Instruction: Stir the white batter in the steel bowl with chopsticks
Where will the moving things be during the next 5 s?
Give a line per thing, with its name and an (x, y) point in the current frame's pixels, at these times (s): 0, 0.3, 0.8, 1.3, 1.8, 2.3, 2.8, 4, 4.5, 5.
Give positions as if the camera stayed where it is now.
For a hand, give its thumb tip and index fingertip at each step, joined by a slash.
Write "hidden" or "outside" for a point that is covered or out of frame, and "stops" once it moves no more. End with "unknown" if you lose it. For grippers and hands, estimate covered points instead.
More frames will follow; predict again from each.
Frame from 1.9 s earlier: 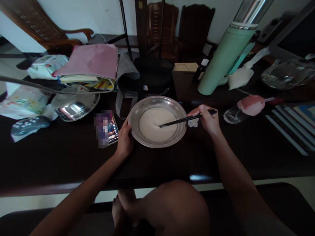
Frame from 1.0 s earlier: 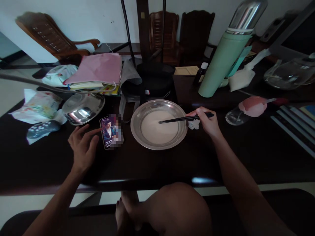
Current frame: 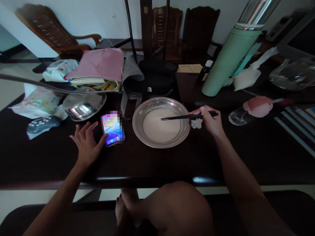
left hand: (106, 137)/(96, 123) (104, 137)/(102, 126) (101, 136)/(102, 124) (102, 137)/(103, 125) (106, 140)/(113, 130) (105, 126)/(110, 115) (105, 130)/(113, 120) (106, 148)/(118, 141) stops

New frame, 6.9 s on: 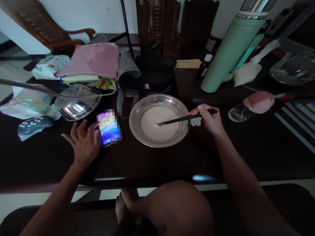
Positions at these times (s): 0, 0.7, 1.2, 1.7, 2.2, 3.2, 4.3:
left hand: (98, 132)/(99, 121) (95, 135)/(96, 122) (193, 156)/(199, 136) unknown

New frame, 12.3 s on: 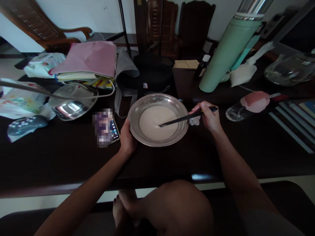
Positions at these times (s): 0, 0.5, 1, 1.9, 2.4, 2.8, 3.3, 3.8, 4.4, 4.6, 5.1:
pair of black chopsticks: (189, 117) (185, 115) (189, 117) (191, 115) (186, 114) (189, 115) (185, 116) (184, 120) (184, 120) (185, 117) (182, 120)
right hand: (200, 102)/(192, 111) (196, 104)/(189, 112) (200, 102)/(191, 110) (200, 101)/(193, 110) (197, 103)/(191, 111) (199, 102)/(191, 110) (196, 104)/(190, 112) (195, 106)/(187, 113) (192, 107)/(185, 114) stops

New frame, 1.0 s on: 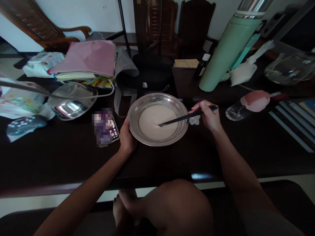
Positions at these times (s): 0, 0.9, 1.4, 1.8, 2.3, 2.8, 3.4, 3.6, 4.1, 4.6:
pair of black chopsticks: (188, 116) (190, 115) (186, 114) (189, 115) (185, 115) (183, 119) (183, 119) (185, 117) (182, 120) (185, 120)
right hand: (200, 101)/(191, 110) (200, 101)/(192, 110) (197, 102)/(190, 110) (199, 101)/(191, 110) (196, 104)/(189, 111) (195, 105)/(187, 112) (192, 106)/(185, 114) (192, 106)/(186, 114) (193, 106)/(186, 113) (195, 105)/(187, 112)

